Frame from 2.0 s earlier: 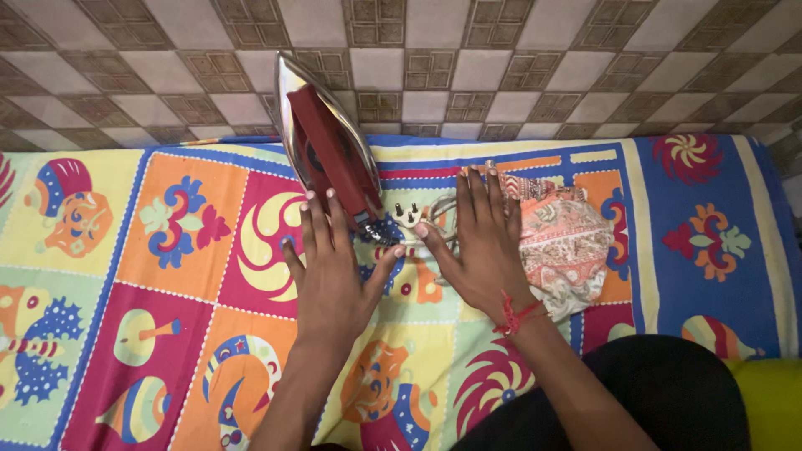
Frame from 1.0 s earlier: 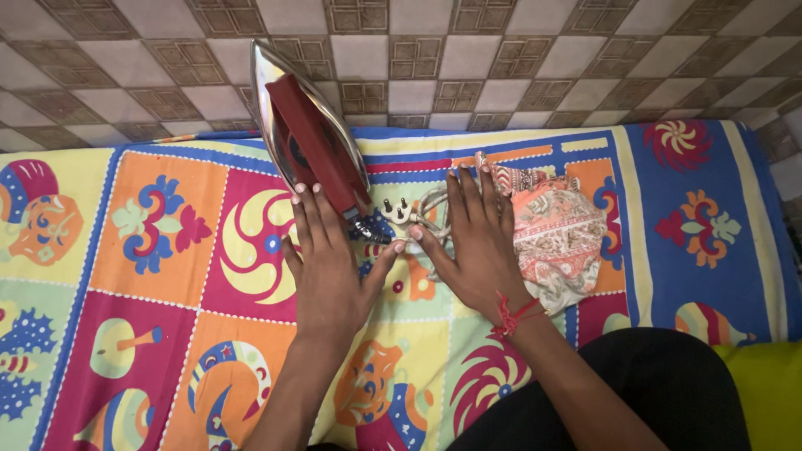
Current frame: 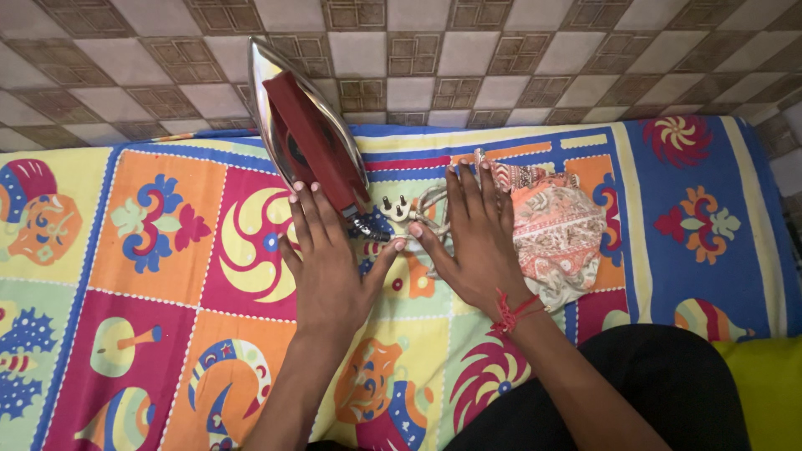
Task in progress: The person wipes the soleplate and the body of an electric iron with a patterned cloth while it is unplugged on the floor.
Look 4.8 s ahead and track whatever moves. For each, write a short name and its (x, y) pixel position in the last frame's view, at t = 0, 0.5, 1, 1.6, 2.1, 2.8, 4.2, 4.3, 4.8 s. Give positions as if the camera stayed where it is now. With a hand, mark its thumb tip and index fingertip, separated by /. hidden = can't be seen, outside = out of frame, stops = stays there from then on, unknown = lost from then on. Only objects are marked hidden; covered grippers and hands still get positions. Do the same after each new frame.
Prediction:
maroon and chrome electric iron: (312, 138) (312, 138) (312, 138) (288, 123) (334, 174) (262, 246) (382, 262) (373, 256) (375, 251)
white and orange patterned cloth: (553, 237) (553, 237) (553, 237) (527, 241) (697, 213) (583, 250) (554, 269) (551, 267) (415, 274)
left hand: (402, 243)/(309, 189) (401, 242)/(310, 189) (389, 231)/(314, 188) (304, 170)/(265, 136) (314, 165)/(317, 152) (245, 207)/(250, 219) (376, 241)/(379, 268) (361, 235)/(372, 265) (354, 227)/(399, 264)
right hand: (414, 230)/(455, 171) (414, 231)/(454, 171) (436, 214)/(458, 167) (580, 245)/(596, 239) (581, 213)/(594, 178) (438, 286)/(459, 196) (475, 260)/(484, 246) (443, 284)/(453, 233) (416, 237)/(408, 204)

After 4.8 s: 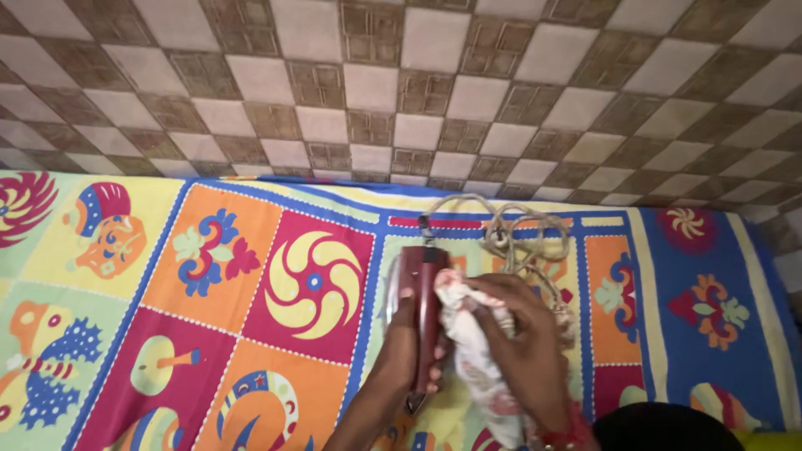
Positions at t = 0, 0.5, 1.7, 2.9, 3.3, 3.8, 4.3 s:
maroon and chrome electric iron: (420, 313) (431, 315) stops
white and orange patterned cloth: (482, 351) (483, 352) (522, 357) (504, 363) (496, 370) stops
left hand: (404, 289)/(442, 330) (410, 286)/(453, 338) (406, 283)/(462, 314) (400, 272)/(463, 311) (401, 276)/(461, 311) (399, 278)/(443, 296) (407, 279)/(454, 303)
right hand: (471, 310)/(467, 279) (456, 299)/(453, 280) (449, 386)/(428, 349) (439, 391)/(429, 361) (430, 405)/(425, 366) (437, 360)/(439, 329) (439, 406)/(436, 344)

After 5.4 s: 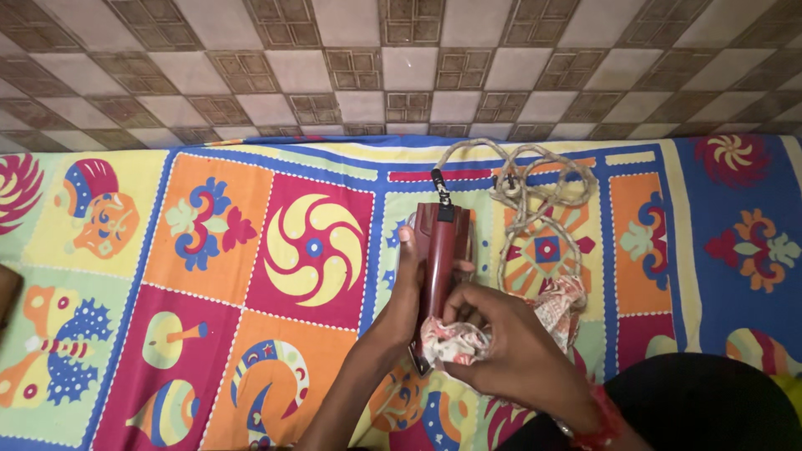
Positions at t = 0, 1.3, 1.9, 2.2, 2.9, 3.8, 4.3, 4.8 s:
white and orange patterned cloth: (482, 341) (497, 346) (503, 317) (542, 324) (523, 347) (526, 329) (531, 339) (508, 328)
left hand: (400, 233)/(469, 273) (406, 238)/(469, 270) (389, 240)/(466, 259) (385, 233)/(468, 252) (383, 228)/(468, 248) (425, 238)/(460, 262) (416, 239)/(460, 249) (424, 238)/(455, 261)
right hand: (444, 368)/(449, 329) (448, 345)/(456, 315) (469, 268)/(491, 236) (464, 330)/(457, 292) (440, 345)/(430, 319) (460, 247)/(458, 228) (453, 277)/(439, 253) (450, 220)/(434, 208)

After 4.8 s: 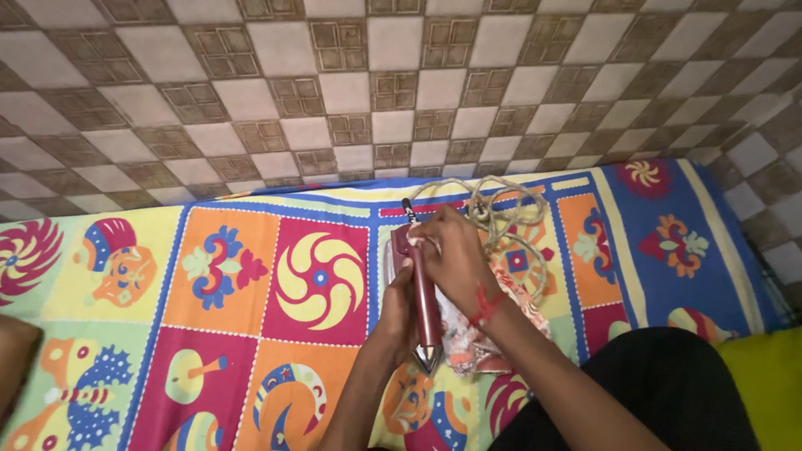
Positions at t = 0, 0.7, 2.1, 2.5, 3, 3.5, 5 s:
maroon and chrome electric iron: (419, 291) (417, 296) (410, 274) (437, 272) (409, 284) (478, 270) (526, 262)
white and orange patterned cloth: (482, 323) (494, 326) (482, 339) (467, 344) (573, 394) (576, 343) (561, 297)
left hand: (406, 263)/(433, 280) (403, 263)/(414, 286) (402, 284)/(409, 285) (435, 263)/(441, 262) (395, 285)/(406, 287) (468, 271)/(478, 268) (496, 317)/(496, 283)
right hand: (427, 242)/(413, 234) (422, 261)/(409, 243) (411, 359)/(407, 314) (475, 313)/(471, 286) (614, 333)/(606, 303) (619, 294)/(623, 268) (520, 312)/(513, 282)

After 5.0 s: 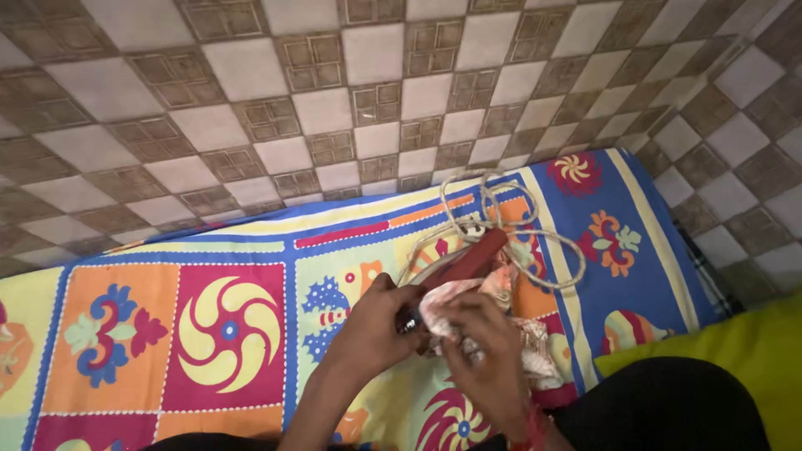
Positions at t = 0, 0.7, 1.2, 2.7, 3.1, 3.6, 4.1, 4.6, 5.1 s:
maroon and chrome electric iron: (454, 273) (453, 266) (453, 286) (452, 281) (440, 307) (432, 306) (442, 294) (444, 291) (443, 299)
white and orange patterned cloth: (489, 313) (486, 306) (502, 312) (470, 313) (510, 295) (477, 306) (458, 308) (463, 311) (482, 318)
left hand: (426, 341)/(423, 301) (421, 341)/(426, 292) (424, 343)/(422, 287) (415, 301)/(414, 288) (420, 314)/(415, 301) (428, 322)/(418, 298) (430, 335)/(417, 288) (430, 337)/(424, 284) (428, 352)/(430, 302)
right hand: (448, 335)/(435, 304) (446, 320)/(431, 292) (508, 259)/(521, 235) (436, 372)/(432, 343) (531, 286)/(550, 250) (480, 302)/(499, 253) (459, 312)/(457, 276) (459, 315)/(461, 286) (477, 305)/(482, 278)

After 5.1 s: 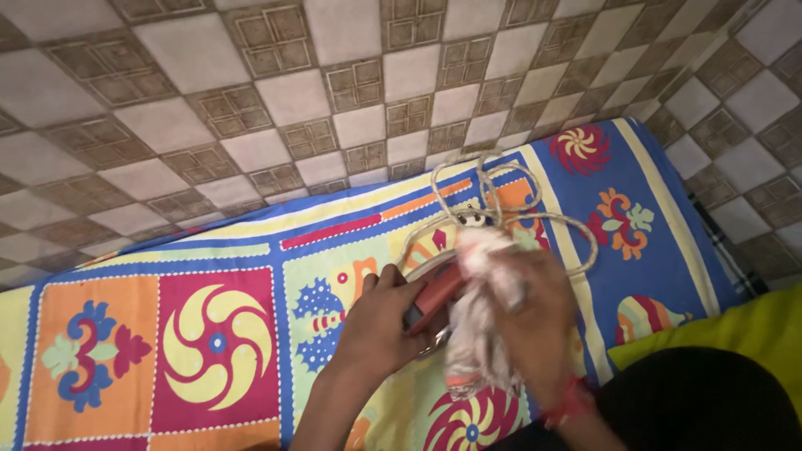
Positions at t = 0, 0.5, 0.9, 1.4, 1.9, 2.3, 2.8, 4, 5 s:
maroon and chrome electric iron: (441, 288) (442, 289) (447, 292) (452, 270) (453, 275) (441, 299) (445, 293) (446, 297) (459, 292)
white and orange patterned cloth: (482, 307) (492, 309) (511, 337) (473, 309) (472, 314) (484, 320) (501, 312) (481, 332) (479, 343)
left hand: (427, 345)/(427, 292) (425, 342)/(425, 285) (407, 306)/(406, 287) (409, 304)/(413, 288) (414, 306)/(414, 299) (407, 321)/(419, 295) (411, 313)/(406, 305) (412, 309)/(407, 300) (386, 340)/(410, 311)
right hand: (477, 293)/(480, 265) (501, 262)/(521, 224) (509, 298)/(503, 281) (437, 321)/(433, 285) (448, 314)/(431, 286) (489, 276)/(483, 247) (506, 264)/(489, 228) (492, 314)/(470, 277) (415, 363)/(390, 329)

